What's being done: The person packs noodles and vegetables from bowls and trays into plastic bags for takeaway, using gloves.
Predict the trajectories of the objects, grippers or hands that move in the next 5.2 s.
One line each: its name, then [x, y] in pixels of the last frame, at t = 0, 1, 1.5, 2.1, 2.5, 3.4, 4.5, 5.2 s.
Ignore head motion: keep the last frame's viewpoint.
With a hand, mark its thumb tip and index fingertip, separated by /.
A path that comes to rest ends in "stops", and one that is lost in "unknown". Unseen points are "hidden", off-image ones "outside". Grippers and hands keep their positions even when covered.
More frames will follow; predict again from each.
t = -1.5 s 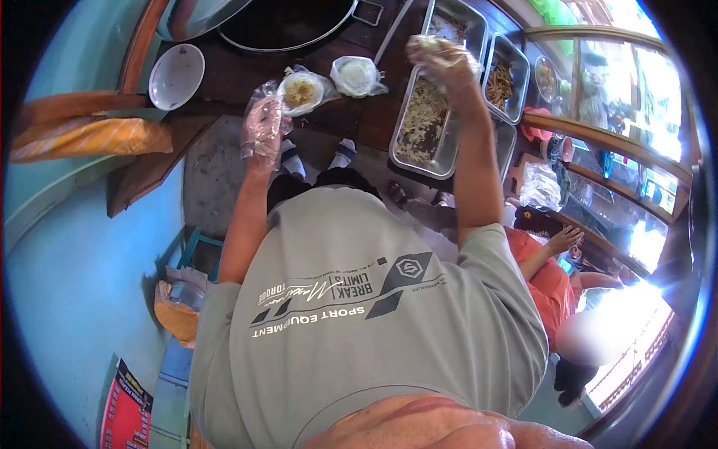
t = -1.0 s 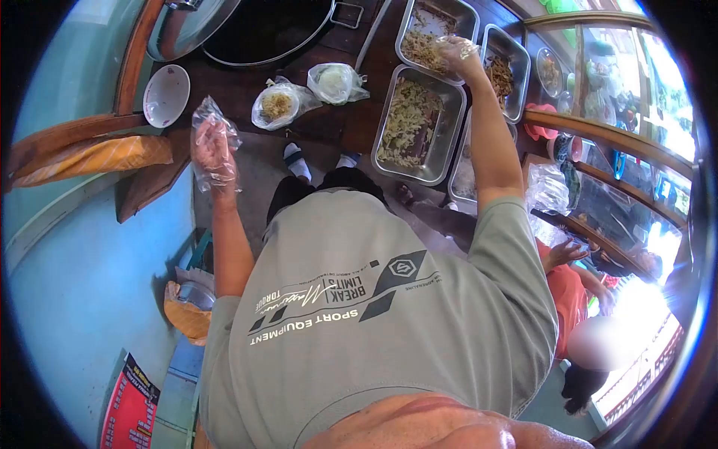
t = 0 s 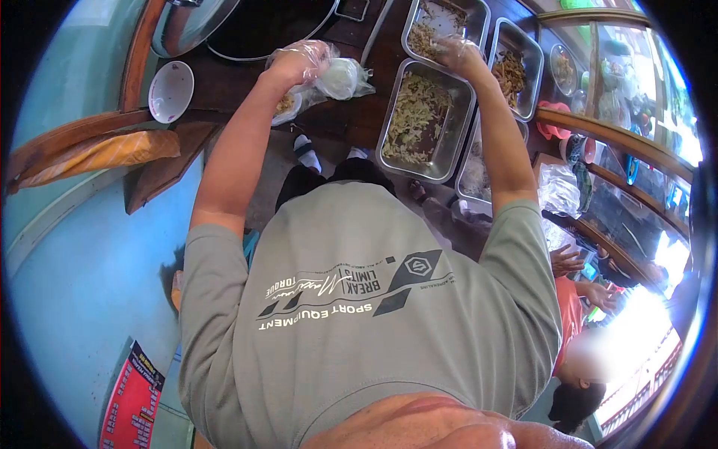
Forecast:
handful of pale shredded vegetables: [440, 47] [450, 44] [395, 56] [344, 73] [339, 74] stops
left hand: [327, 62]/[323, 58] [327, 61]/[322, 56] [333, 60]/[329, 56] [336, 62]/[331, 55] [335, 62]/[331, 55] [331, 60]/[331, 53] [326, 61]/[324, 54] [267, 68]/[265, 50]
right hand: [441, 53]/[437, 39] [447, 47]/[443, 34] [403, 61]/[398, 47] [349, 76]/[353, 63] [348, 70]/[348, 63] [350, 69]/[350, 61] [353, 79]/[357, 73] [363, 73]/[370, 64]

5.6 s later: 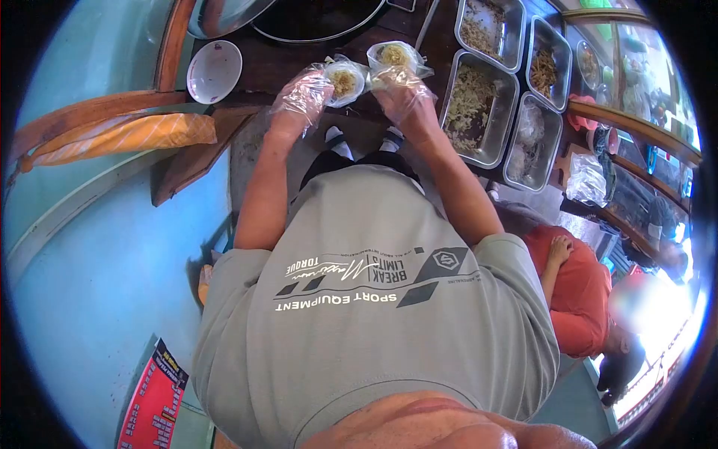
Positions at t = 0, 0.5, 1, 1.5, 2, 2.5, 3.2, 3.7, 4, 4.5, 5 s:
handful of yellow-brown food strips: hidden hidden hidden hidden hidden hidden [529, 71] [528, 72] [531, 69] [538, 69] [449, 60]
left hand: [328, 89]/[320, 75] [390, 53]/[386, 38] [398, 59]/[391, 44] [400, 57]/[395, 39] [391, 55]/[382, 38] [394, 56]/[387, 33] [388, 56]/[388, 34] stops
right hand: [383, 86]/[383, 76] [421, 65]/[424, 60] [431, 69]/[430, 69] [550, 79]/[551, 75] [542, 79]/[543, 70] [537, 77]/[537, 70] [534, 75]/[535, 66] [534, 78]/[534, 66] [539, 77]/[539, 70] [554, 77]/[551, 68] [466, 70]/[460, 57]

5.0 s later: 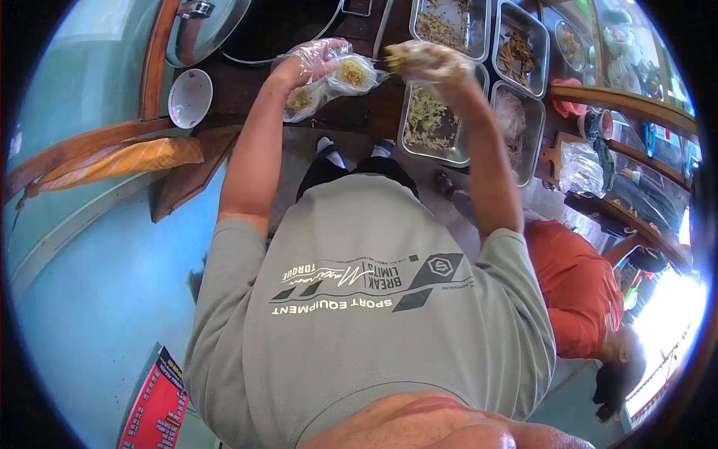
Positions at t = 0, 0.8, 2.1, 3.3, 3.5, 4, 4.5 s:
handful of yellow-brown food strips: [398, 58] [351, 69] stops
left hand: [338, 66]/[342, 45] [343, 65]/[343, 46] [339, 60]/[340, 37] [284, 108]/[276, 92] [285, 111]/[278, 97] [281, 106]/[279, 92] [279, 112]/[274, 96]
right hand: [411, 65]/[406, 53] [352, 73]/[355, 62] [374, 70]/[375, 57] [305, 95]/[302, 81] [300, 93]/[303, 87] [304, 93]/[298, 83] [303, 70]/[294, 63]

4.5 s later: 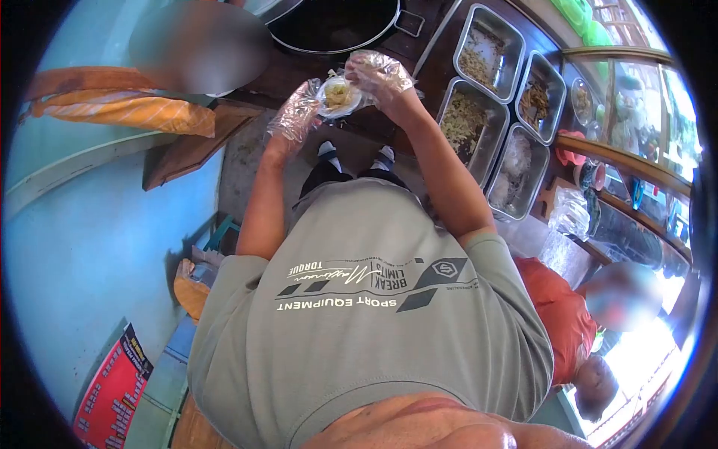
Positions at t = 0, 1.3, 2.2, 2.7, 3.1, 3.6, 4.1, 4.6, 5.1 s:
handful of yellow-brown food strips: hidden hidden [524, 93] [531, 84] [365, 74] [335, 93] [334, 93] [332, 95] hidden
left hand: [320, 104]/[315, 87] [315, 114]/[299, 99] [314, 116]/[300, 101] [322, 111]/[316, 96] [325, 107]/[320, 94] [325, 105]/[327, 94] stops
right hand: [364, 71]/[355, 61] [531, 107]/[531, 97] [529, 97]/[528, 92] [533, 87]/[531, 76] [362, 82]/[363, 70] [349, 98]/[348, 87] [342, 93]/[344, 71] [346, 95]/[338, 79] [346, 102]/[340, 93]

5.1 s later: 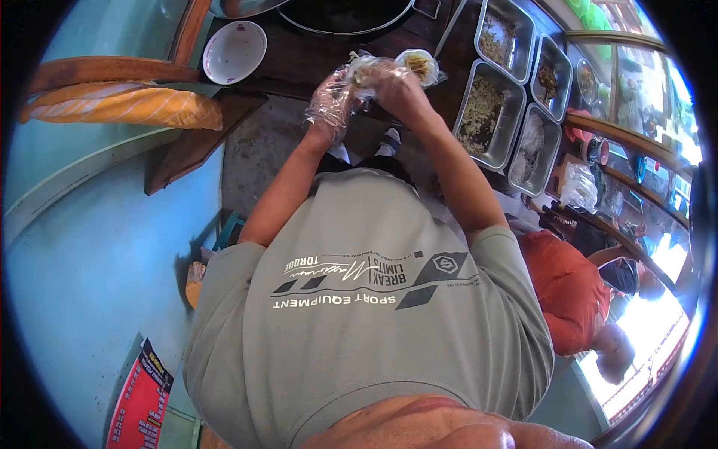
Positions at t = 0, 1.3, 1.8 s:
left hand: [355, 86]/[354, 74] [403, 52]/[404, 34] [421, 45]/[426, 30]
right hand: [378, 84]/[371, 74] [437, 77]/[441, 69] [451, 76]/[454, 69]

